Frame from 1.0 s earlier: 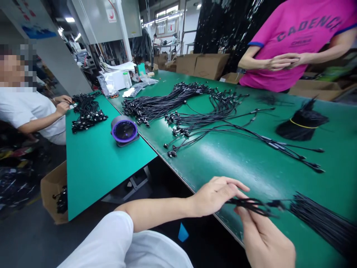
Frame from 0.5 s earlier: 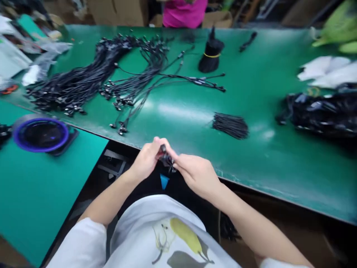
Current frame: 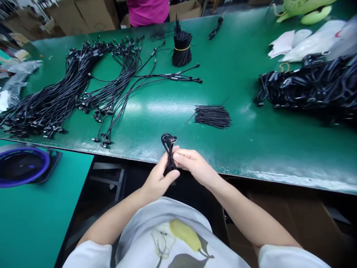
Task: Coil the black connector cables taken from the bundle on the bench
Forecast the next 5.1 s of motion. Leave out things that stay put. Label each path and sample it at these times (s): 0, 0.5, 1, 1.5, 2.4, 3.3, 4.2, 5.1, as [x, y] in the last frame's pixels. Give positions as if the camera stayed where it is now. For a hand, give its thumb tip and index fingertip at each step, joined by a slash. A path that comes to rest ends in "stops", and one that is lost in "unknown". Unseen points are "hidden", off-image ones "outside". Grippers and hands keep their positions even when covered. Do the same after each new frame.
black connector cable: [169, 153] [226, 141] hidden hidden hidden hidden hidden hidden
black connector cable: hidden hidden hidden [129, 81] [130, 53] [96, 38] [140, 139] [152, 152]
left hand: [177, 169]/[177, 149] [188, 164]/[195, 157] [132, 135]/[133, 130] [115, 109]/[114, 110] [92, 98]/[98, 107] [36, 159]/[40, 175] [117, 153]/[121, 153] [149, 158]/[155, 162]
right hand: [172, 155]/[178, 167] [230, 136]/[217, 141] unknown

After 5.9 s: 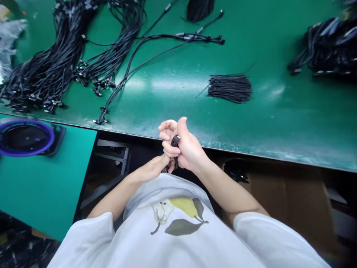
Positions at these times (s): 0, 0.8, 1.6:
black connector cable: [175, 146] hidden [184, 129]
left hand: [169, 155]/[173, 171] [183, 153]/[179, 164] [182, 130]/[179, 144]
right hand: [181, 113]/[162, 129] [187, 154]/[186, 154] [270, 50]/[259, 52]

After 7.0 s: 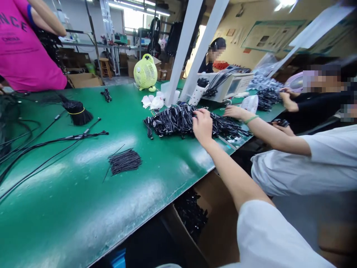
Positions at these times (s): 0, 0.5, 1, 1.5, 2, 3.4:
right hand: [191, 119]/[190, 115] [78, 204]/[78, 202] [3, 208]/[5, 196] outside [39, 139]/[48, 139] [75, 157]/[97, 158]

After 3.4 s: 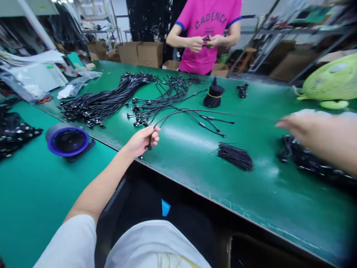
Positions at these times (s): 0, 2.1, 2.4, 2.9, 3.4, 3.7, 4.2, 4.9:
black connector cable: [181, 111] [195, 183] [197, 187] [191, 192] [199, 190] [195, 162] [199, 161] [184, 179]
left hand: [155, 127]/[157, 130] [197, 193]/[194, 200] [195, 184]/[195, 199] [193, 193]/[188, 201] [198, 187]/[191, 196] [191, 162]/[189, 172] [197, 163]/[201, 165] [187, 178]/[187, 166]
right hand: [280, 124]/[278, 134] [208, 170]/[194, 172] [207, 162]/[193, 163] [194, 195]/[197, 198] [203, 190]/[204, 192] [225, 144]/[221, 145] [200, 170]/[197, 173] [195, 184]/[191, 183]

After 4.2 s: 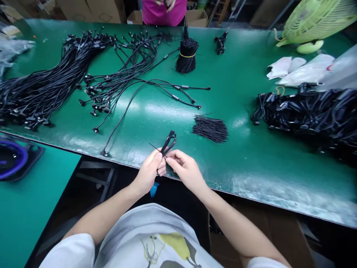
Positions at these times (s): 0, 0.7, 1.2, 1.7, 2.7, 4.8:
black connector cable: [167, 147] [153, 171] [146, 148] [141, 173] [170, 142] hidden
black connector cable: [141, 86] [141, 86] [141, 86] [141, 86] [141, 86] [129, 119]
left hand: [162, 151]/[169, 151] [155, 170]/[157, 154] [130, 151]/[150, 141] [129, 149]/[154, 162] [174, 152]/[175, 150] [47, 191]/[69, 172]
right hand: [168, 158]/[167, 161] [161, 177]/[160, 174] unknown

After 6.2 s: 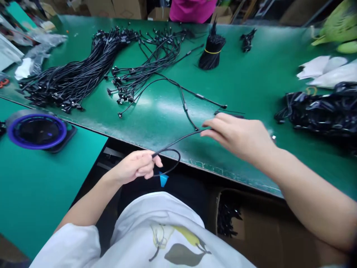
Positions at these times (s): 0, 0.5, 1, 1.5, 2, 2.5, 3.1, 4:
black connector cable: [176, 144] [174, 149] [172, 146] [174, 149] [182, 157] [195, 164] [195, 173] [203, 168]
left hand: [151, 154]/[158, 163] [169, 158]/[175, 161] [164, 146]/[171, 157] [158, 146]/[169, 161] [172, 164]/[174, 173] [185, 172]/[184, 182] [187, 169]/[185, 182] [197, 176]/[196, 177]
right hand: [201, 133]/[203, 130] [178, 168]/[182, 171] [178, 143]/[173, 145] [179, 141]/[177, 142] [194, 142]/[177, 145] [203, 136]/[190, 143] [186, 177]/[189, 177] [204, 167]/[197, 169]

